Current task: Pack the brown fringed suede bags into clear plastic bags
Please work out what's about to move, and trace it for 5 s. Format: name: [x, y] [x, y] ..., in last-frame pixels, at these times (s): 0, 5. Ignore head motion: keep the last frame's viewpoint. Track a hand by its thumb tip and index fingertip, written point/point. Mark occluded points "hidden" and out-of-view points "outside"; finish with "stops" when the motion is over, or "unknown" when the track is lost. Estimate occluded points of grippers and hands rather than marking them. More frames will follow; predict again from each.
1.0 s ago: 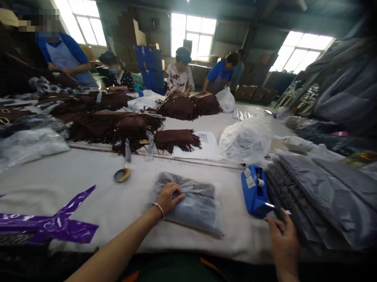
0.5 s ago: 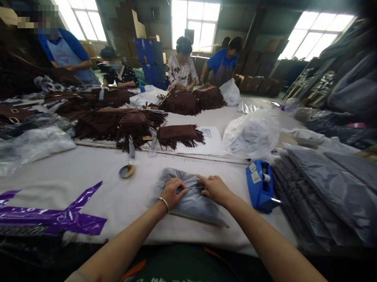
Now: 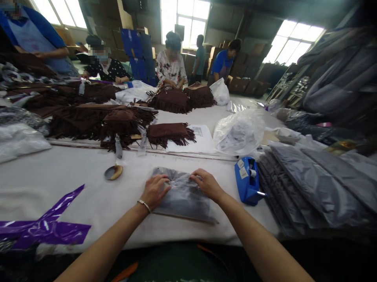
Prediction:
left hand: [170, 187]/[170, 183] [109, 121]/[105, 120]

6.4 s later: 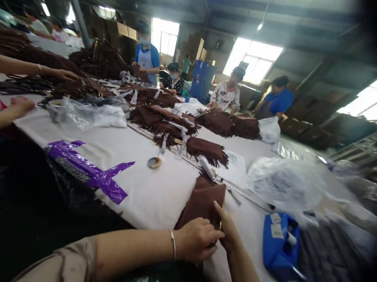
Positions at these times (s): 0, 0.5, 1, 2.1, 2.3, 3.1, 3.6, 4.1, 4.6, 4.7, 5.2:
brown fringed suede bag: [201, 208] [239, 204] [209, 205] [211, 213] [212, 214] [215, 216] [216, 216] [217, 217] [214, 213] [214, 213] [210, 217]
left hand: [216, 251]/[226, 237] [206, 204]/[208, 199] [180, 219]/[185, 209] [182, 228]/[183, 224] [182, 223]/[184, 222] [155, 187]/[157, 190] [157, 216]/[153, 217] [187, 224]/[181, 235] [172, 201]/[175, 211] [178, 201]/[181, 208] [176, 185]/[183, 188]
right hand: [218, 201]/[210, 199] [242, 196]/[237, 181] [207, 232]/[198, 214] [241, 234]/[239, 221] [195, 232]/[195, 214] [169, 198]/[167, 194] [190, 193]/[193, 182] [182, 232]/[184, 211] [193, 218]/[186, 204] [194, 218]/[185, 205] [195, 237]/[182, 217]

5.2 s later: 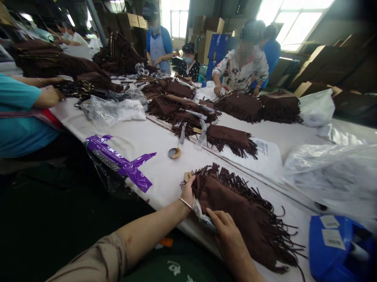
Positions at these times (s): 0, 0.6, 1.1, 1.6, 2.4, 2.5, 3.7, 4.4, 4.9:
brown fringed suede bag: [240, 214] [247, 218] [250, 219] [246, 217] [246, 223] [239, 216] [237, 215] [241, 212] [245, 225]
left hand: [198, 177]/[206, 180] [228, 224]/[233, 199] [238, 230]/[251, 212] [246, 245]/[269, 244] [242, 251]/[266, 252] [251, 261]/[262, 260] [225, 170]/[226, 181] [226, 231]/[238, 216] [227, 234]/[229, 225]
right hand: [223, 233]/[207, 210] [228, 248]/[223, 231] [282, 216]/[288, 206] [308, 270]/[301, 251] [331, 253]/[297, 219] [270, 225]/[267, 209] [258, 194]/[248, 199] [264, 244]/[249, 230] [226, 212]/[223, 196]

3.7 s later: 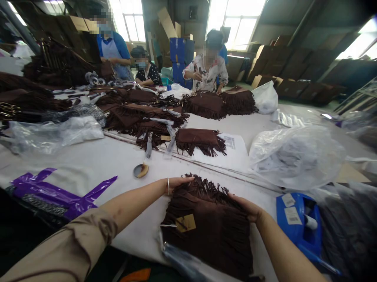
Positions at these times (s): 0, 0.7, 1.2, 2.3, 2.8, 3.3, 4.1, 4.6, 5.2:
brown fringed suede bag: [209, 229] [209, 227] [215, 240] [210, 225] [210, 219] [209, 214] [210, 240] stops
clear plastic bag: hidden hidden hidden [233, 151] [229, 150] [232, 152] [235, 169] [238, 180] [237, 190]
left hand: [193, 179]/[197, 190] [196, 256]/[208, 232] [199, 256]/[202, 244] [167, 165]/[167, 165] [216, 164]/[215, 165] [220, 157]/[216, 159] [235, 187]/[225, 181] [200, 172]/[204, 164] [197, 174]/[201, 165]
right hand: [228, 196]/[220, 204] [233, 258]/[219, 245] [197, 229]/[193, 211] [198, 228]/[195, 212] unknown

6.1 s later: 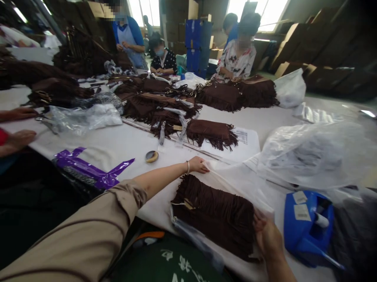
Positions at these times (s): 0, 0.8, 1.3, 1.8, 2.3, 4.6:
brown fringed suede bag: [215, 216] [215, 216] [214, 229] [237, 241] [255, 189] [217, 193]
clear plastic bag: [239, 182] [218, 186] [212, 212] [229, 214] [238, 177] [212, 211]
left hand: [211, 168]/[210, 169] [175, 191]/[178, 193] [162, 220]/[168, 214] [169, 195]/[171, 177] [184, 144]/[190, 127] [209, 241]/[216, 235]
right hand: [262, 209]/[254, 204] [251, 224]/[247, 215] unknown

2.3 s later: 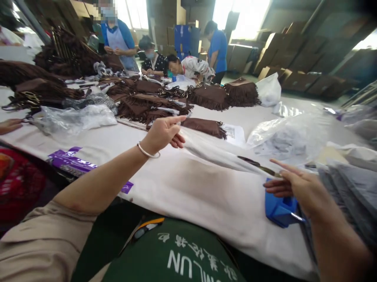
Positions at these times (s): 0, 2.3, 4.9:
brown fringed suede bag: [236, 161] [210, 176] [217, 182]
clear plastic bag: [224, 155] [206, 187] [213, 189]
left hand: [181, 131]/[185, 119] [204, 214]/[210, 209] [191, 188]/[197, 185]
right hand: [278, 171]/[272, 162] [238, 231]/[243, 218] [208, 250]/[197, 241]

